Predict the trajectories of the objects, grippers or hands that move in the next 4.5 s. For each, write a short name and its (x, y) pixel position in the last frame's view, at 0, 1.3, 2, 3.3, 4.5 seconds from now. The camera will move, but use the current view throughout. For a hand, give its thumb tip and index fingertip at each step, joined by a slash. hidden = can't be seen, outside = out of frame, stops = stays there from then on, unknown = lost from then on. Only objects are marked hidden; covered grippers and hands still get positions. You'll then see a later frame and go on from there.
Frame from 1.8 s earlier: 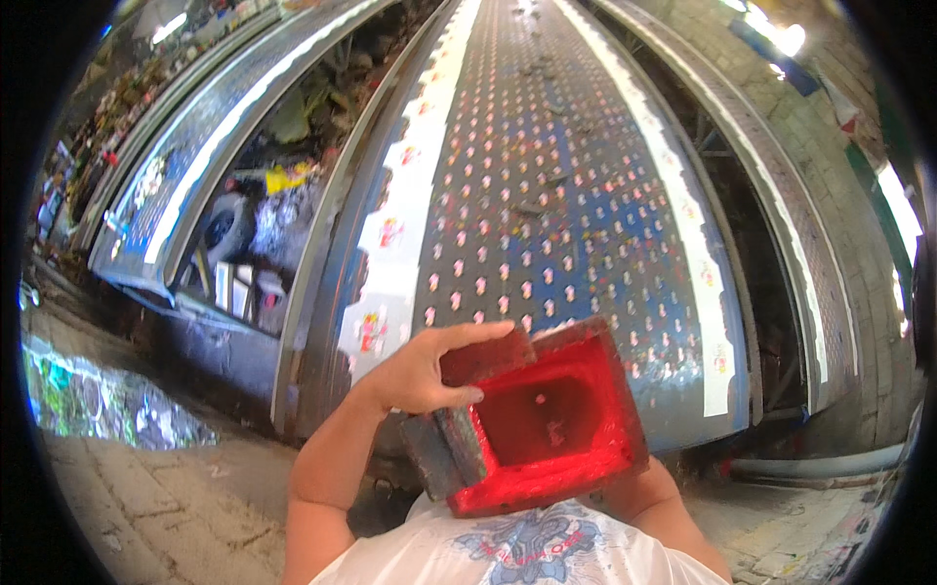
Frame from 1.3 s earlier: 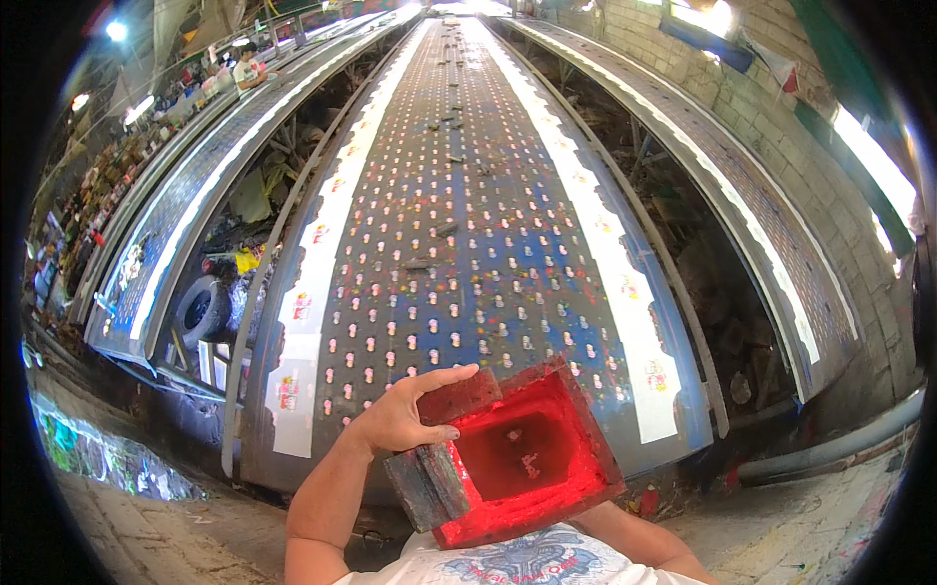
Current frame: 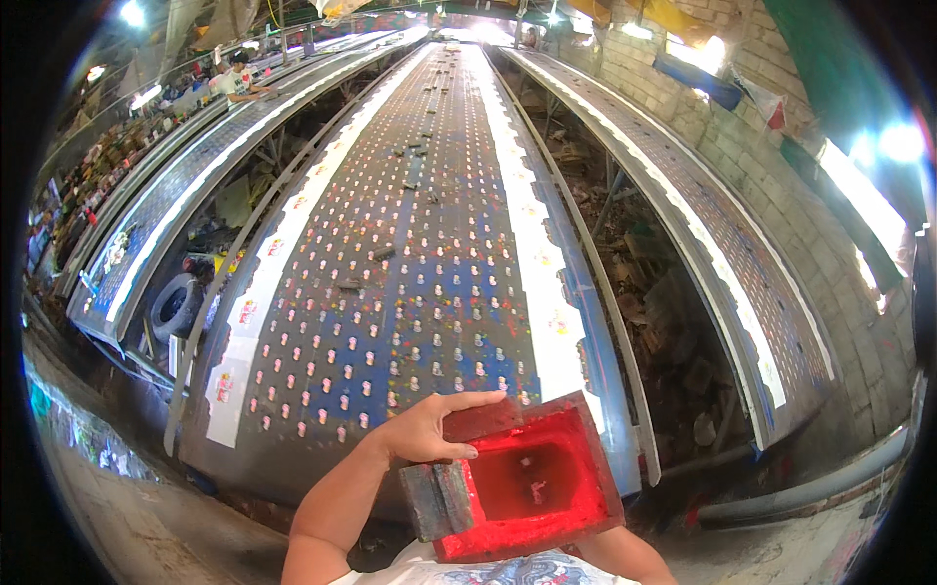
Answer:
red-inked wooden printing screen: (524, 480) (682, 460) (688, 452) (576, 475) (577, 415)
dark wooden squeegee: (436, 499) (639, 506) (682, 510) (620, 472) (611, 407)
crumpled white rag: hidden hidden (709, 391) (447, 342) (447, 342)
left hand: (474, 458)/(502, 396) (642, 467)/(642, 411) (663, 480)/(638, 441) (598, 505)/(571, 544) (584, 436)/(559, 468)
right hand: (521, 458)/(514, 457) (661, 448)/(656, 453) (716, 375)/(715, 379) (622, 423)/(593, 421) (624, 364)/(611, 360)

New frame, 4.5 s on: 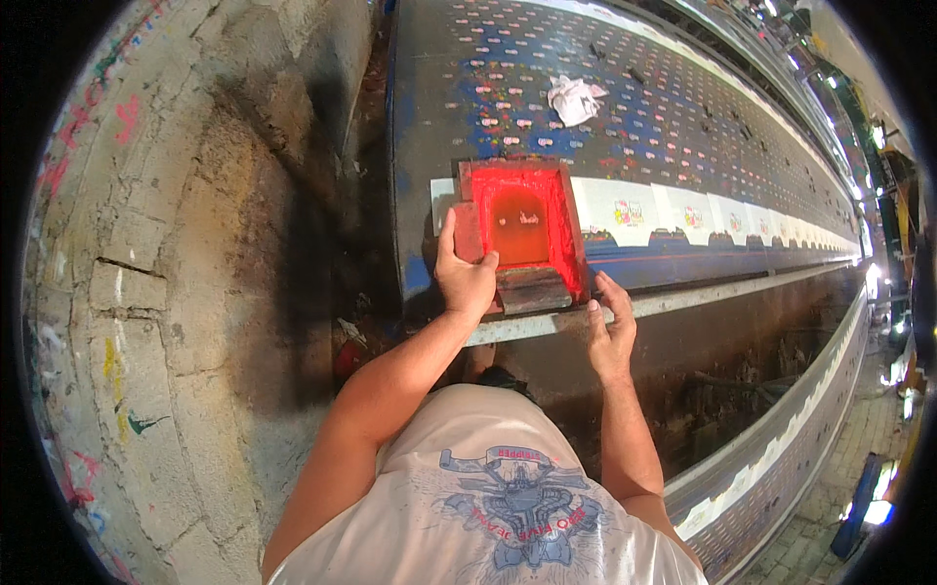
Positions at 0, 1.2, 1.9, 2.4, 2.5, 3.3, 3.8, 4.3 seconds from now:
red-inked wooden printing screen: (518, 234) (511, 233) (498, 238) (507, 238) (511, 236) (522, 231) (521, 233) (610, 225)
dark wooden squeegee: (531, 291) (521, 229) (490, 193) (521, 199) (512, 191) (527, 282) (527, 289) (613, 279)
left hand: (491, 252)/(450, 209) (456, 235)/(432, 209) (444, 239)/(423, 211) (453, 240)/(431, 212) (456, 240)/(433, 214) (486, 244)/(447, 215) (478, 252)/(442, 209) (574, 245)/(546, 200)
right hand: (592, 301)/(596, 278) (544, 236)/(525, 216) (516, 201)/(494, 186) (547, 200)/(519, 192) (536, 204)/(513, 185) (554, 300)/(526, 275) (569, 294)/(573, 266) (645, 288)/(647, 263)

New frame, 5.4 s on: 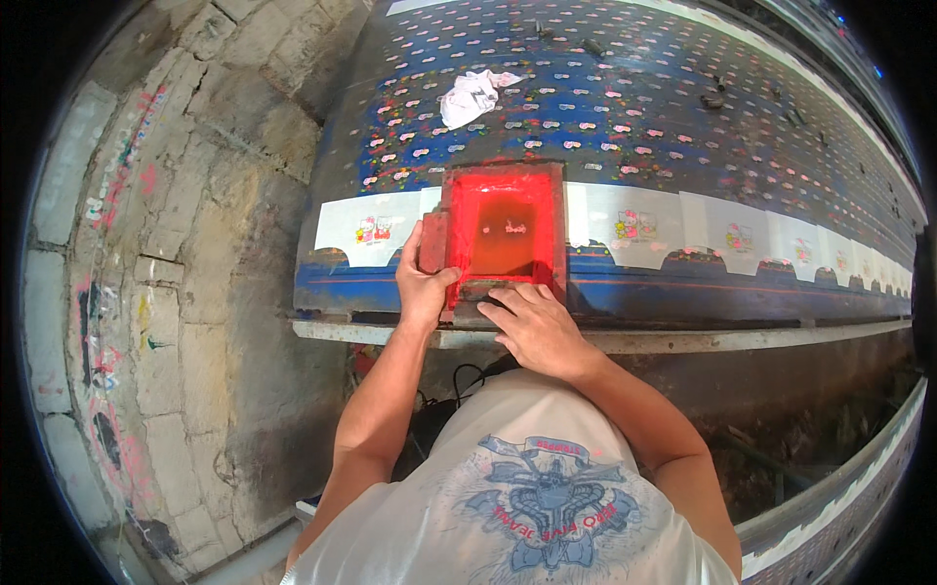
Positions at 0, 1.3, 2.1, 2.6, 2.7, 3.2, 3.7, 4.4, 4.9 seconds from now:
red-inked wooden printing screen: (504, 241) (512, 244) (504, 239) (607, 243) (625, 244) (634, 246) stops
dark wooden squeegee: (489, 304) (509, 207) (499, 299) (607, 307) (623, 308) (629, 309) (633, 305) (637, 222) (635, 299)
left hand: (458, 269)/(423, 221) (463, 253)/(437, 222) (467, 258)/(428, 217) (564, 264)/(526, 213) (581, 267)/(542, 216) (589, 270)/(546, 220) (594, 268)/(553, 219) (585, 252)/(557, 222) (595, 254)/(559, 220)
right hand: (501, 337)/(486, 308) (533, 223)/(502, 197) (518, 325)/(516, 292) (643, 328)/(649, 300) (659, 330)/(664, 302) (680, 331)/(681, 308) (646, 327)/(636, 302) (663, 242)/(636, 214) (655, 319)/(635, 294)

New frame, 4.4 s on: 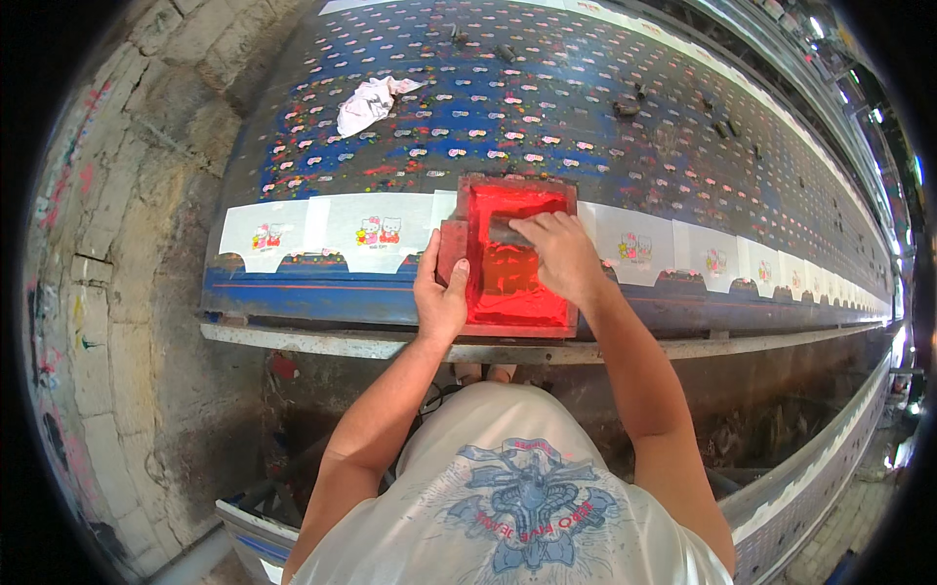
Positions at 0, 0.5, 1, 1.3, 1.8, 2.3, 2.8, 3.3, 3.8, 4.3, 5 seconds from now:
red-inked wooden printing screen: (515, 259) (516, 256) (524, 252) (590, 257) (632, 266) (623, 266) (632, 266) (631, 269) (630, 266) (674, 265) (713, 276)
dark wooden squeegee: (518, 231) (508, 310) (518, 319) (586, 321) (625, 323) (633, 322) (640, 267) (631, 274) (630, 321) (672, 322) (709, 323)
left hand: (462, 262)/(437, 231) (471, 264)/(437, 229) (477, 274)/(439, 224) (547, 277)/(517, 226) (587, 286)/(554, 237) (590, 287)/(556, 239) (591, 269)/(568, 238) (590, 274)/(567, 242) (594, 282)/(566, 237) (639, 282)/(618, 235) (676, 293)/(656, 249)
right hand: (547, 252)/(517, 224) (531, 331)/(507, 305) (560, 335)/(566, 307) (619, 339)/(626, 313) (661, 350)/(664, 325) (637, 354)/(640, 326) (658, 275)/(643, 259) (651, 295)/(635, 269) (636, 351)/(631, 325) (694, 336)/(699, 314) (737, 341)/(741, 325)

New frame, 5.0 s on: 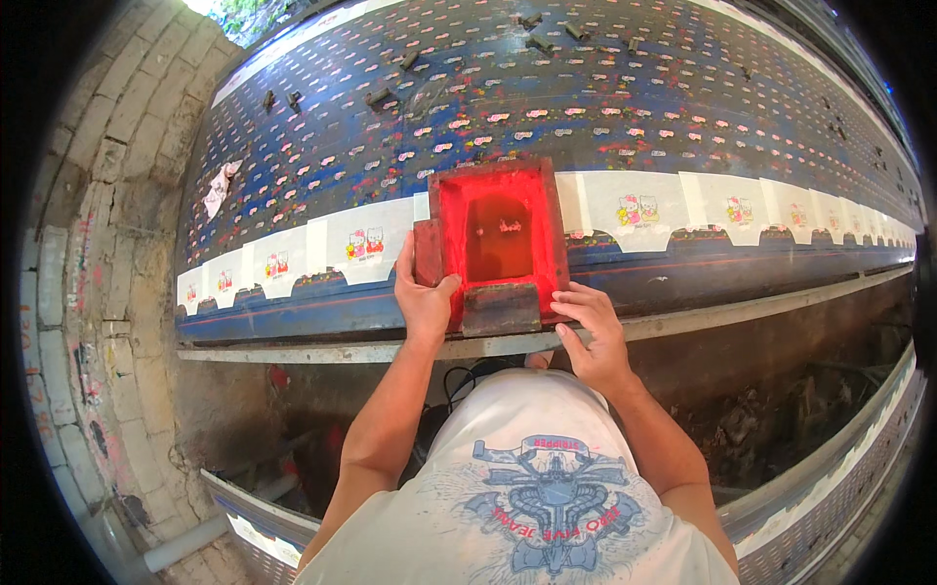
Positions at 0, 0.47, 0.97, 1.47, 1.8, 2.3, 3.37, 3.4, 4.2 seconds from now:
red-inked wooden printing screen: (498, 244) (506, 243) (509, 243) (506, 244) (507, 243) (505, 242) (637, 236) stops
dark wooden squeegee: (501, 310) (501, 309) (515, 296) (506, 210) (505, 211) (500, 307) (638, 298) (638, 298) (644, 284)
left hand: (457, 277)/(411, 233) (466, 275)/(422, 233) (469, 276)/(428, 231) (472, 276)/(429, 232) (476, 273)/(432, 231) (470, 276)/(432, 232) (590, 270)/(549, 217) (590, 270)/(549, 217) (601, 265)/(559, 214)
right hand: (556, 333)/(552, 309) (519, 333)/(501, 304) (539, 296)/(514, 282) (531, 216)/(506, 199) (536, 224)/(503, 204) (520, 323)/(499, 295) (672, 321)/(672, 303) (670, 322)/(669, 305) (669, 294)/(650, 274)

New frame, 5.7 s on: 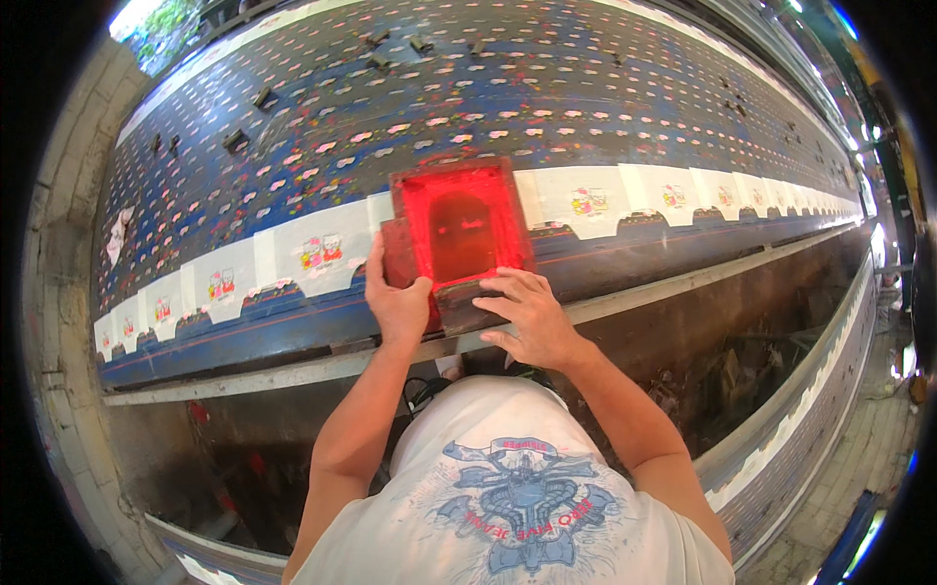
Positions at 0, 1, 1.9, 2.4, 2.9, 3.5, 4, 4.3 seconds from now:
red-inked wooden printing screen: (463, 240) (592, 224) (589, 223) (592, 223) (589, 219) (663, 210) (675, 212) (659, 215)
dark wooden squeegee: (473, 306) (601, 279) (589, 200) (597, 245) (605, 275) (670, 260) (679, 258) (694, 256)
left hand: (423, 274)/(380, 232) (548, 255)/(509, 209) (557, 244)/(520, 207) (550, 235)/(523, 207) (553, 246)/(520, 205) (633, 233)/(609, 192) (638, 238)/(610, 195) (641, 237)/(613, 195)
right hand: (495, 328)/(485, 297) (643, 289)/(643, 266) (609, 208)/(591, 194) (620, 255)/(598, 237) (621, 297)/(618, 266) (695, 267)/(694, 246) (719, 266)/(720, 251) (710, 275)/(712, 260)

